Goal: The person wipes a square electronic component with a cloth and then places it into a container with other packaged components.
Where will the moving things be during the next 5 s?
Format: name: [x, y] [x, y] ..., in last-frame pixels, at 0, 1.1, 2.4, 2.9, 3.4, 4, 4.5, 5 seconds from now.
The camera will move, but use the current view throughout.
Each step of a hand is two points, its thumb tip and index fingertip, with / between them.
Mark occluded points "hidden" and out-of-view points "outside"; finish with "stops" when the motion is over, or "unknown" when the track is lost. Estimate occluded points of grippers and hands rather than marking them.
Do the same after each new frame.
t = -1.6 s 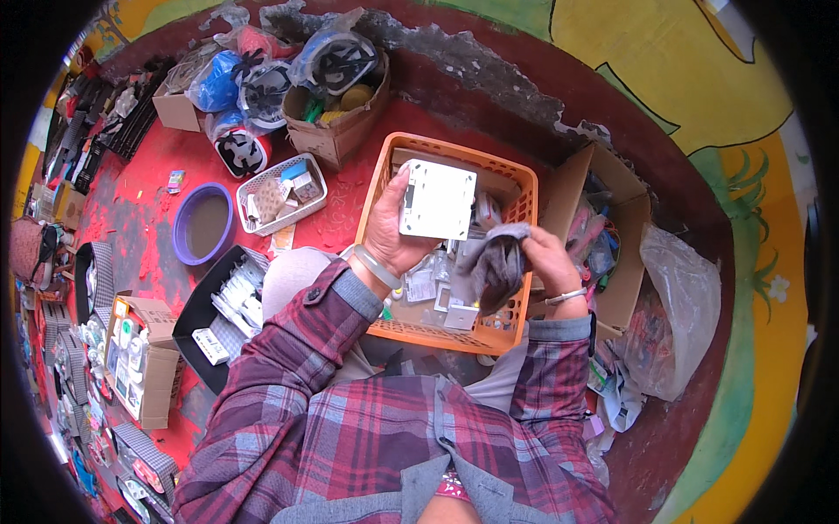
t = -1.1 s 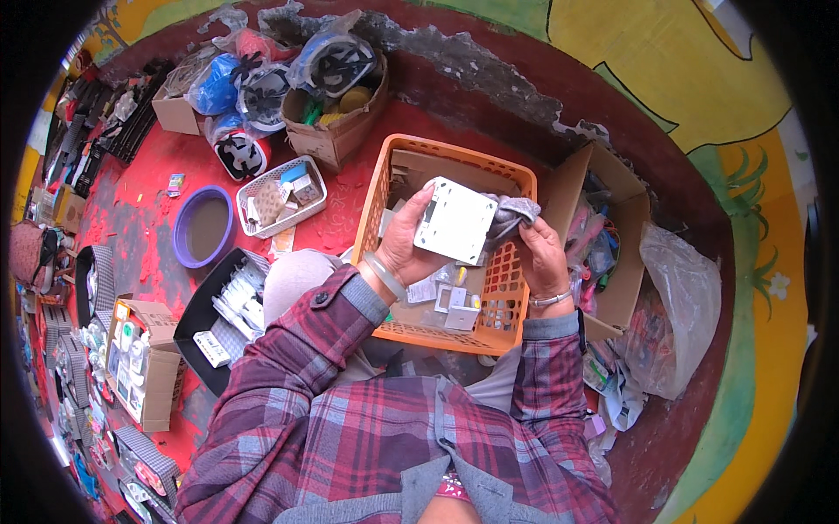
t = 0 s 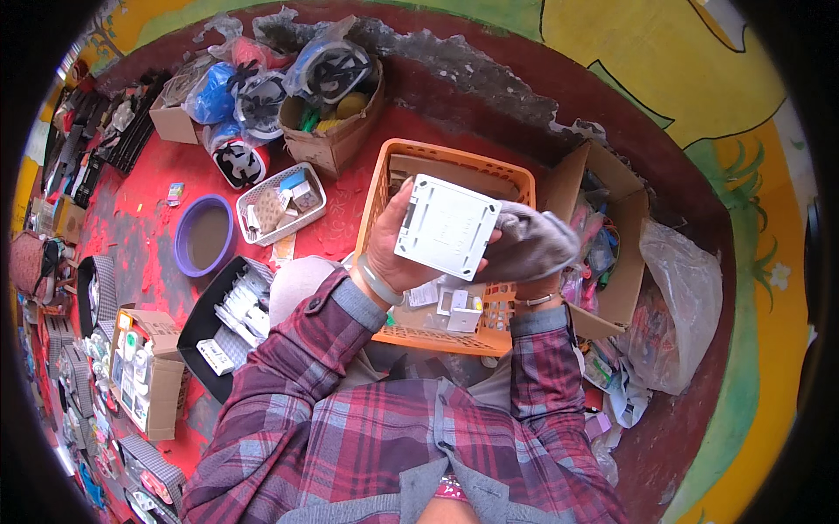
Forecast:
white square electronic device: [447, 227] [479, 253] [483, 236] [482, 233] [481, 230] [484, 243] [491, 256] [474, 227]
grey cleaning cloth: [531, 244] [516, 228] [540, 233] [500, 228] [521, 226] [494, 251] [501, 230] [521, 208]
left hand: [408, 176]/[478, 183] [482, 236]/[493, 218] [481, 241]/[471, 188] [466, 256]/[481, 231] [473, 245]/[476, 222] [481, 254]/[486, 225] [487, 270]/[498, 242] [465, 240]/[469, 219]
right hand: [514, 233]/[517, 205] [522, 230]/[512, 212] [581, 241]/[536, 202] [492, 240]/[491, 216] [547, 214]/[524, 200] [509, 222]/[487, 219] [512, 224]/[495, 221] [520, 219]/[509, 202]

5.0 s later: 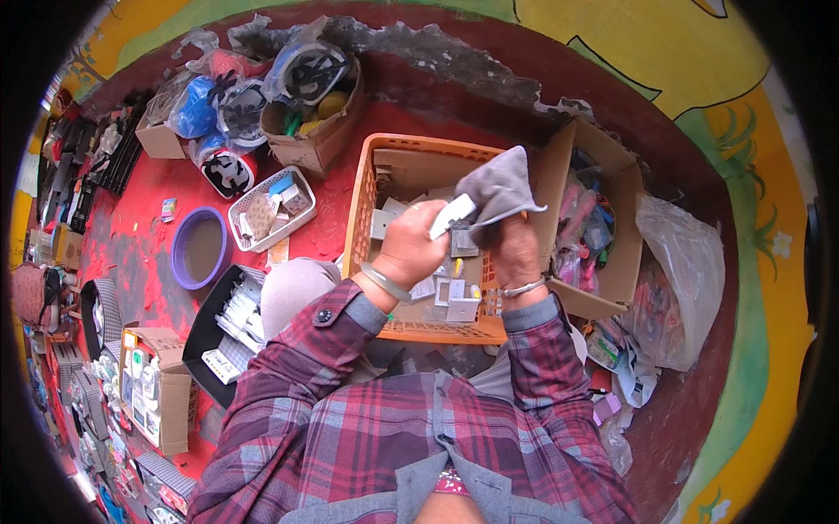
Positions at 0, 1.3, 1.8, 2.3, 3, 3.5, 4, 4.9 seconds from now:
white square electronic device: [452, 215] [456, 239] [464, 212] [436, 209] [448, 247] [432, 207] stops
grey cleaning cloth: [498, 190] [469, 212] [493, 226] [475, 219] [481, 199] [509, 226] [436, 210] [483, 191]
left hand: [445, 229]/[447, 207] [457, 248]/[456, 225] [444, 231]/[456, 190] [401, 187]/[436, 180] [443, 216]/[474, 220] [396, 178]/[443, 173] [418, 198]/[459, 196] [395, 176]/[440, 172]
right hand: [498, 202]/[486, 186] [472, 211]/[457, 207] [496, 200]/[482, 191] [474, 208]/[463, 192] [466, 213]/[462, 186] [506, 232]/[509, 223] [438, 230]/[439, 199] [488, 208]/[496, 177]

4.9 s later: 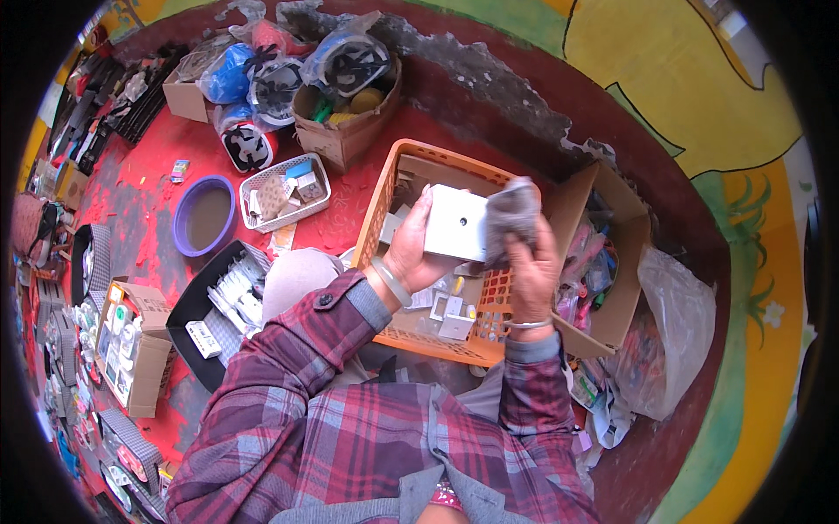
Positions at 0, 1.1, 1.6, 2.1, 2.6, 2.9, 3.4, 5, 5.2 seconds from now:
white square electronic device: [458, 223] hidden [490, 261] [480, 251] [470, 241] [464, 236] [448, 259] [470, 243] [462, 223]
grey cleaning cloth: [510, 219] [478, 237] [516, 233] [484, 242] [481, 242] [525, 245] [456, 210] [502, 219] [521, 236]
left hand: [428, 187]/[472, 192] [466, 237]/[489, 244] [486, 272]/[502, 236] [486, 278]/[496, 252] [482, 278]/[493, 248] [439, 201]/[487, 208] [446, 216]/[470, 218] [444, 203]/[482, 205] [435, 191]/[467, 193]
right hand: [512, 236]/[524, 208] [471, 238]/[488, 242] [533, 235]/[533, 231] [501, 246]/[503, 247] [500, 246]/[502, 248] [559, 223]/[541, 217] [461, 246]/[459, 219] [515, 222]/[508, 204] [562, 225]/[549, 207]

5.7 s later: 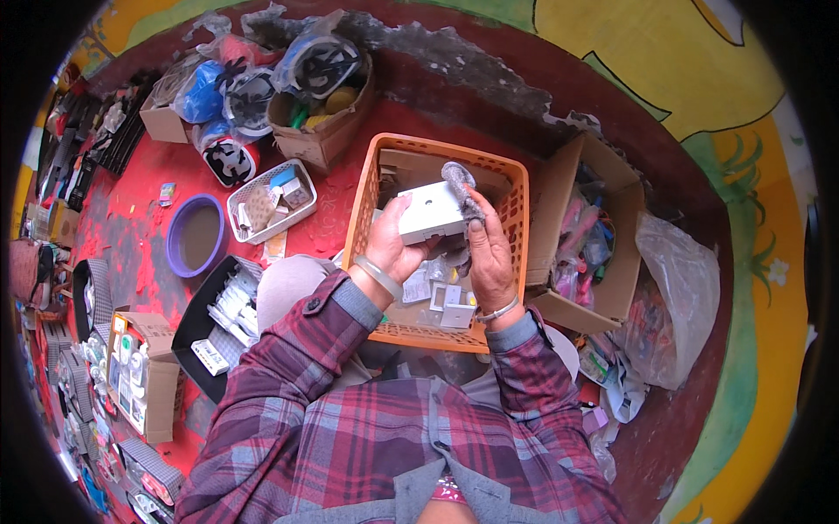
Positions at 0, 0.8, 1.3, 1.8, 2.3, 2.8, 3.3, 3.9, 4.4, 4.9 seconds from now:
white square electronic device: [431, 212] [478, 204] [444, 225] [450, 209] [453, 240] [440, 221] [433, 229] [440, 208] [438, 222] [439, 222]
grey cleaning cloth: [463, 194] [497, 238] [468, 257] [540, 216] [466, 212] [521, 220] [456, 207] [447, 225] [528, 201] [430, 215]
left hand: [406, 195]/[427, 191] [420, 192]/[437, 207] [434, 208]/[464, 201] [465, 255]/[461, 181] [475, 262]/[473, 204] [392, 186]/[459, 181] [402, 185]/[461, 192] [402, 183]/[453, 192] [400, 180]/[460, 189] [402, 183]/[448, 194]
right hand: [476, 220]/[471, 189] [510, 204]/[511, 191] [488, 213]/[474, 212] [590, 205]/[566, 184] [464, 239]/[470, 205] [554, 204]/[545, 194] [453, 236]/[453, 199] [436, 261]/[421, 224] [544, 204]/[543, 183] [441, 249]/[431, 216]

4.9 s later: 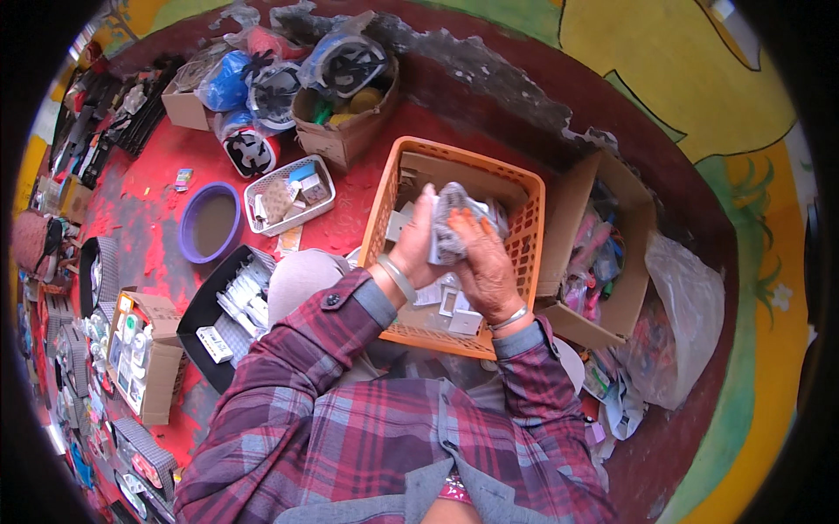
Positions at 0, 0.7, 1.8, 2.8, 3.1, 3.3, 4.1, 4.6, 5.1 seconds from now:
white square electronic device: [462, 228] [463, 228] [463, 237] [455, 202] [466, 204] [453, 216] [464, 210] [484, 233] [493, 250]
grey cleaning cloth: [454, 220] [534, 219] [500, 215] [444, 224] [468, 218] [491, 202] [548, 213] [523, 223] [523, 237]
left hand: [429, 186]/[473, 201] [424, 177]/[490, 197] [455, 213]/[470, 212] [427, 204]/[449, 204] [435, 209]/[455, 206] [437, 200]/[459, 201] [441, 194]/[460, 189] [475, 218]/[474, 213] [488, 260]/[482, 235]
right hand: [462, 254]/[455, 221] [553, 215]/[549, 200] [513, 224]/[499, 205] [449, 260]/[433, 230] [455, 259]/[440, 232] [471, 247]/[458, 220] [574, 219]/[573, 196] [533, 225]/[519, 201] [533, 243]/[522, 216]

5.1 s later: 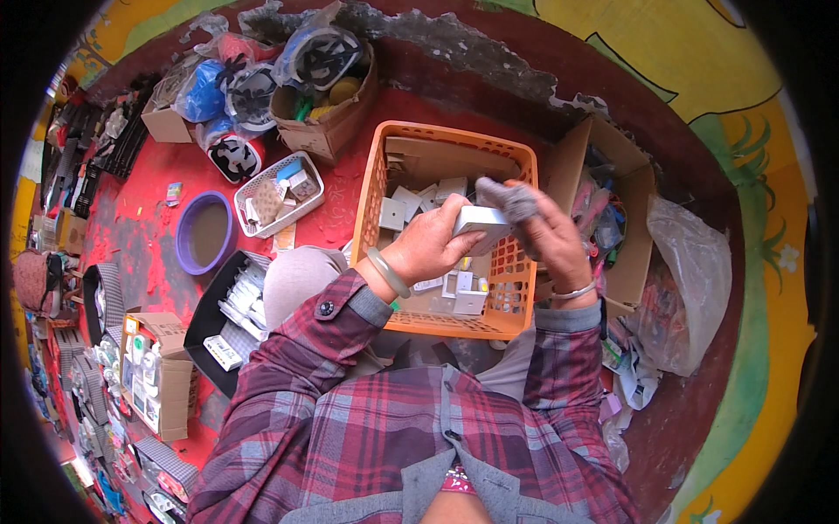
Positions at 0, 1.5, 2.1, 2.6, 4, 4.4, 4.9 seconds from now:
white square electronic device: [482, 227] [483, 211] [480, 211] [434, 188] [276, 352] stops
grey cleaning cloth: [513, 210] [515, 200] [529, 219] [495, 303] [504, 316] stops
left hand: [479, 238]/[470, 212] [464, 231]/[468, 201] [464, 230]/[464, 207] [431, 205]/[435, 187] [287, 353]/[284, 358] [286, 352]/[264, 353] [282, 357]/[269, 357]
right hand: [523, 215]/[509, 188] [512, 204]/[516, 177] [539, 210]/[540, 185] [516, 278]/[512, 267] [505, 302]/[502, 293] stops

